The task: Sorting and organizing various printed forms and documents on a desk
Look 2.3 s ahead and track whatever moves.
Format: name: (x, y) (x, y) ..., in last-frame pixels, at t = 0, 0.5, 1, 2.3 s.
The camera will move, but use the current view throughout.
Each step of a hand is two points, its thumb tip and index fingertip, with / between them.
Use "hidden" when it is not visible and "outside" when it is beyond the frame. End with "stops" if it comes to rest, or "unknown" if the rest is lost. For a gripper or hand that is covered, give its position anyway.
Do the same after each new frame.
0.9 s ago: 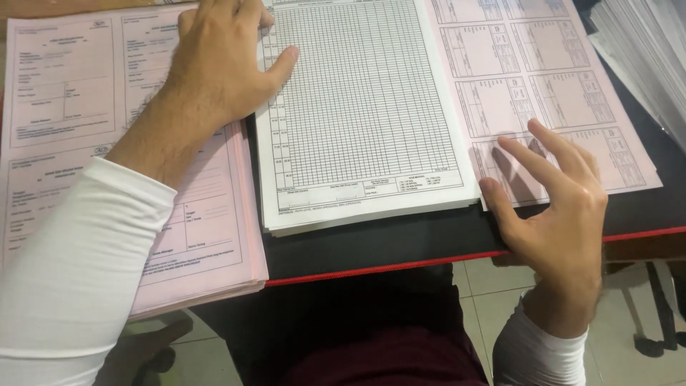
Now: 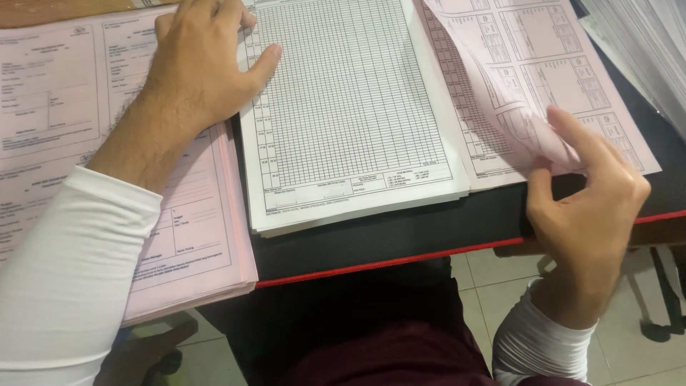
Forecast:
pink printed form sheet: (536, 77) (537, 68) (457, 99) (351, 120)
left hand: (277, 48)/(250, 28) (277, 47)/(250, 29) (316, 63)/(323, 17) unknown
right hand: (547, 172)/(549, 113) (603, 161)/(589, 128) (502, 161)/(498, 182) (448, 193)/(430, 172)

